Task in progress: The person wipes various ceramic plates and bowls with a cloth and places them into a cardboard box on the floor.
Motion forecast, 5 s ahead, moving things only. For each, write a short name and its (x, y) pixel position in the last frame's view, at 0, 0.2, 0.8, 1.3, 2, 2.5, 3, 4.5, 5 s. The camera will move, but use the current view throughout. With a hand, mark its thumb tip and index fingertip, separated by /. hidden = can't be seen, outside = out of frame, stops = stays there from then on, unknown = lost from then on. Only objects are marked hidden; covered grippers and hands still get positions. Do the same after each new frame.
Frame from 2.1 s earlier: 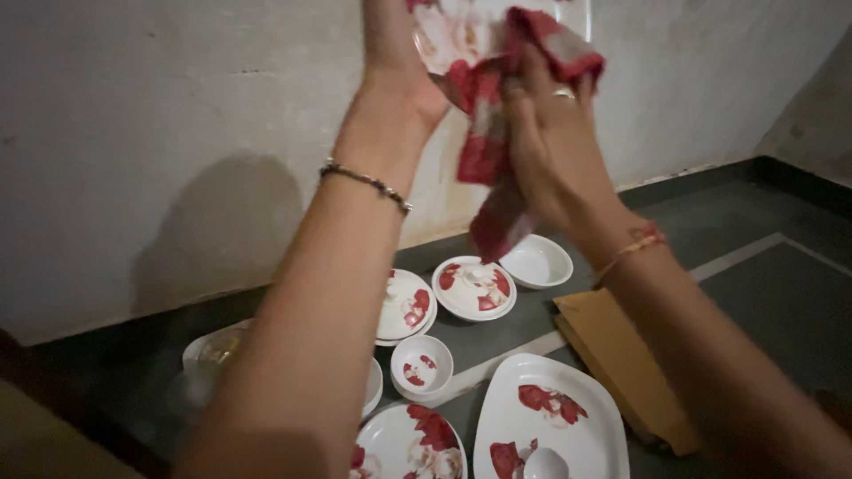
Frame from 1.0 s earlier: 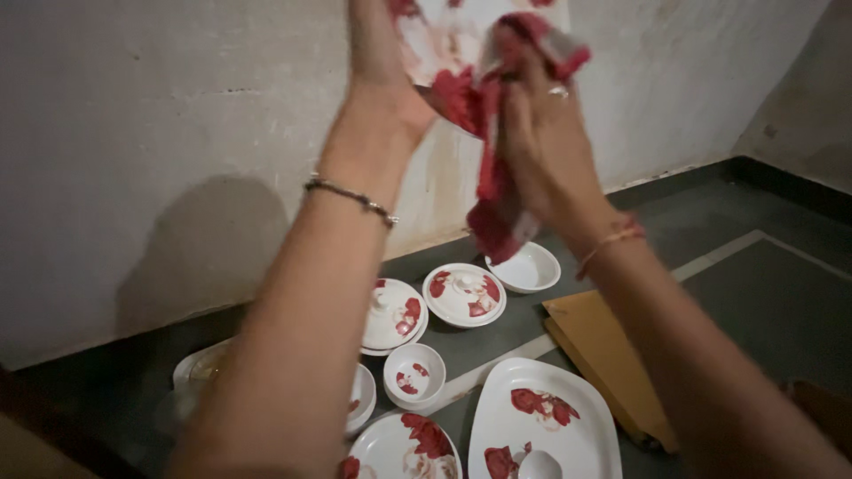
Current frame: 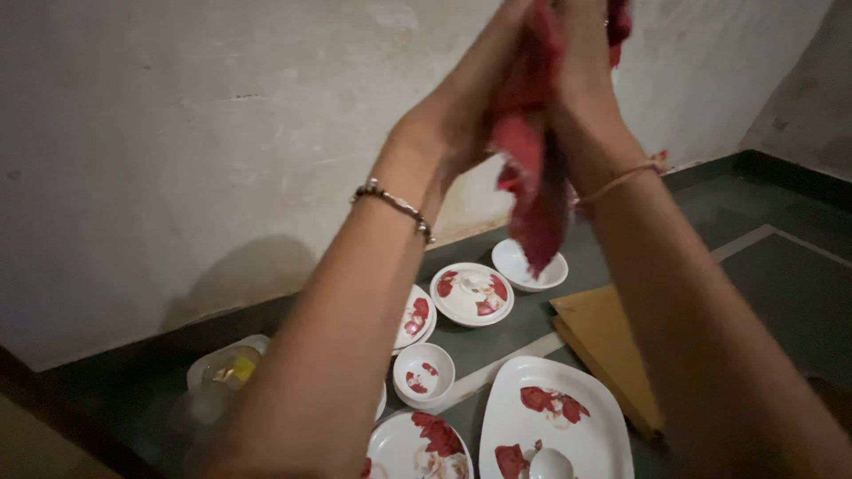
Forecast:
white plate with red flowers: (546, 60) (561, 68) (527, 51) (526, 86) (504, 47) (503, 68) (558, 101) (521, 60) (496, 49)
red and grey checked cloth: (535, 126) (507, 128) (532, 124) (596, 166) (530, 132) (497, 146) (583, 118) (535, 139) (503, 123)
left hand: outside/(548, 35) outside/(563, 47) outside (468, 8)/(498, 16) outside outside/(517, 21) (595, 3)/(641, 41) outside/(557, 1) outside
right hand: (578, 6)/(538, 10) outside/(511, 4) (571, 47)/(577, 28) (621, 54)/(564, 74) (559, 74)/(580, 50) (505, 65)/(512, 21) (633, 43)/(603, 47) (543, 84)/(591, 29) (481, 84)/(523, 14)

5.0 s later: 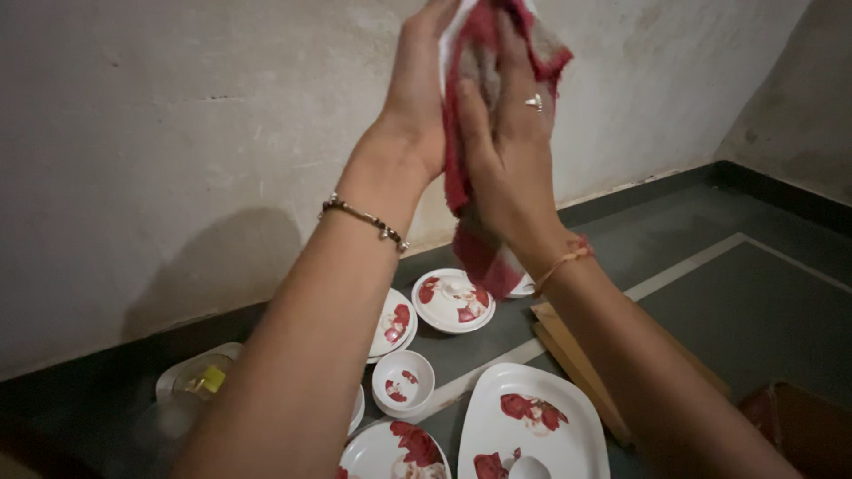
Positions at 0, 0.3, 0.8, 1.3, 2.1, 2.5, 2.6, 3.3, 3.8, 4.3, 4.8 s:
white plate with red flowers: (479, 60) (534, 82) (532, 71) (515, 65) (517, 55) (485, 56) (488, 56) (482, 54) (496, 42) (524, 63) (504, 37)
red and grey checked cloth: (486, 133) (523, 136) (521, 121) (505, 107) (523, 168) (488, 133) (487, 133) (477, 131) (515, 150) (542, 132) (526, 118)
left hand: outside/(516, 9) (560, 15)/(583, 39) outside/(580, 24) outside/(560, 16) outside outside outside outside/(513, 25) outside outside outside
right hand: (465, 95)/(506, 26) (568, 58)/(581, 27) (539, 47)/(558, 19) (501, 82)/(514, 35) (536, 120)/(586, 68) (470, 95)/(494, 38) (468, 77)/(497, 14) (472, 74)/(487, 20) (543, 93)/(539, 48) (540, 48)/outside (497, 123)/(496, 54)

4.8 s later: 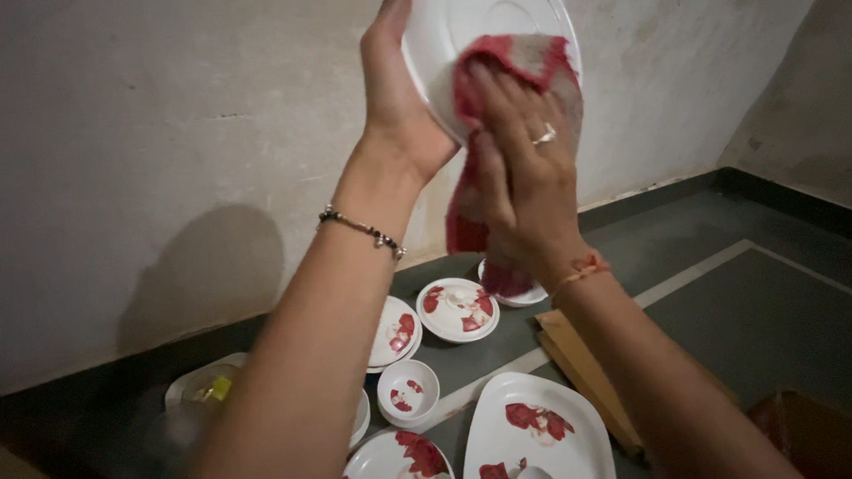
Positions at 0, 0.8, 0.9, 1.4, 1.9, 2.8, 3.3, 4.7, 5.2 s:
white plate with red flowers: (490, 56) (521, 96) (523, 100) (487, 70) (541, 79) (490, 78) (556, 115) (491, 129) (448, 98)
red and grey checked cloth: (513, 133) (549, 148) (544, 140) (483, 138) (547, 148) (511, 165) (571, 184) (486, 196) (456, 165)
left hand: outside outside/(564, 22) outside/(568, 16) outside/(492, 21) outside/(580, 24) (418, 45)/(479, 26) (506, 44)/(583, 56) (511, 31)/(542, 97) outside/(489, 43)
right hand: (485, 138)/(482, 73) (559, 39)/outside (529, 42)/outside (451, 140)/(439, 54) (549, 104)/(605, 27) (508, 106)/(551, 72) (576, 125)/(636, 79) (524, 108)/(507, 95) (435, 106)/(454, 31)

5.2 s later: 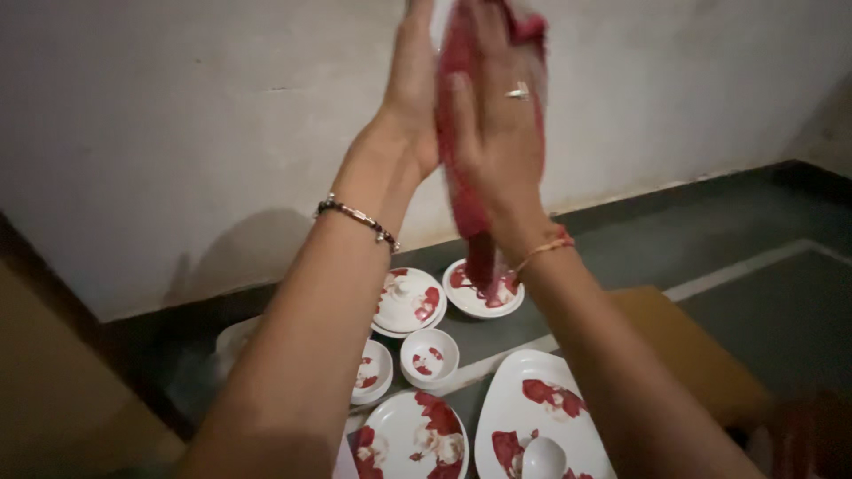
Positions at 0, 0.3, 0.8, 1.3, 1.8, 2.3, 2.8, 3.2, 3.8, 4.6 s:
white plate with red flowers: (473, 73) (475, 72) (479, 69) (483, 66) (538, 61) (527, 133) (537, 131) (586, 82) (524, 168) (559, 72)
red and grey checked cloth: (477, 140) (486, 146) (511, 143) (481, 115) (537, 133) (566, 177) (567, 174) (586, 205) (587, 216) (550, 221)
left hand: outside/(515, 17) outside/(533, 31) (497, 3)/(538, 8) outside/(483, 6) outside outside/(488, 89) outside/(505, 83) outside/(489, 69) (569, 27)/(542, 112) outside/(483, 75)
right hand: (458, 81)/(479, 5) (497, 50)/outside (517, 20)/outside (458, 90)/(457, 14) (567, 4)/outside (619, 22)/(610, 50) outside/(626, 56) (682, 61)/(640, 83) (609, 21)/(600, 57) (632, 110)/(593, 123)

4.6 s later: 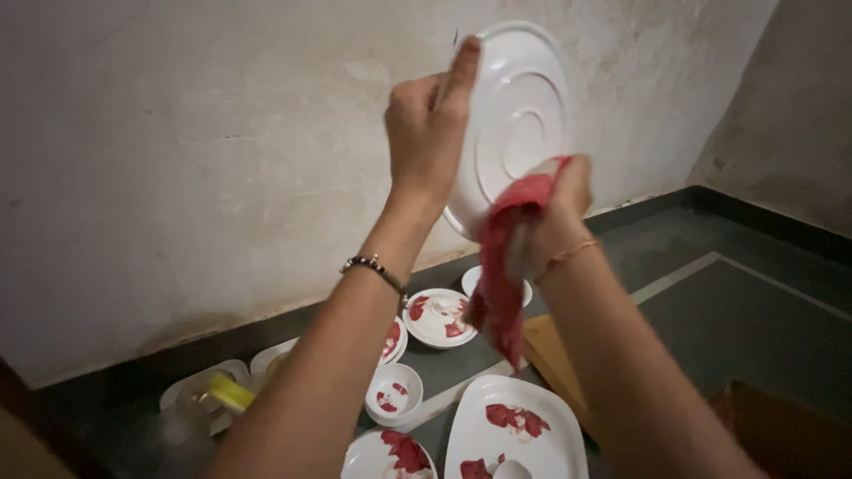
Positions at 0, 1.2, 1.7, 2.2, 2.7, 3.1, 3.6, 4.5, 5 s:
white plate with red flowers: (509, 130) (478, 149) (524, 161) (742, 289) outside outside outside outside outside
red and grey checked cloth: (509, 253) (499, 248) (544, 276) (729, 398) outside outside outside outside outside
left hand: (474, 45)/(445, 132) (449, 61)/(422, 133) (503, 70)/(460, 140) (716, 280)/(649, 266) (806, 427)/(757, 387) (761, 467)/(812, 440) (732, 464)/(779, 451) (679, 446)/(717, 434) (665, 438)/(699, 420)
right hand: (570, 155)/(539, 166) (531, 92)/(556, 70) (601, 158)/(593, 146) (771, 267)/(699, 294) (848, 393)/(825, 407) outside outside outside outside

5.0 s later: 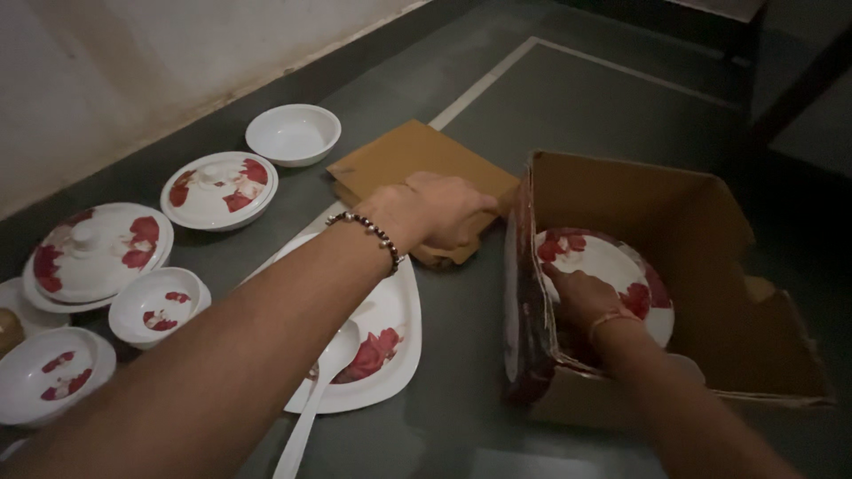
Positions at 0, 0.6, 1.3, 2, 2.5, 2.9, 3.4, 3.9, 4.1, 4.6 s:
white plate with red flowers: (599, 286) (595, 308) (595, 308) hidden hidden hidden hidden hidden hidden hidden
red and grey checked cloth: (572, 326) (564, 189) (291, 55) (235, 147) (325, 208) (339, 213) (339, 203) (229, 89) outside outside
white plate with red flowers: (130, 429) (130, 429) (130, 429) (130, 429) (130, 429) (166, 429) (46, 430) outside outside hidden
left hand: (462, 239)/(493, 208) (441, 207)/(460, 160) outside (139, 40)/(143, 52) (249, 333)/(260, 324) (257, 356)/(263, 350) (197, 345)/(224, 323) outside/(21, 11) outside unknown
right hand: (549, 305)/(546, 268) (549, 91)/(562, 120) outside (267, 110)/(278, 127) (286, 134)/(313, 145) (294, 152)/(320, 158) (286, 126)/(301, 127) outside outside unknown

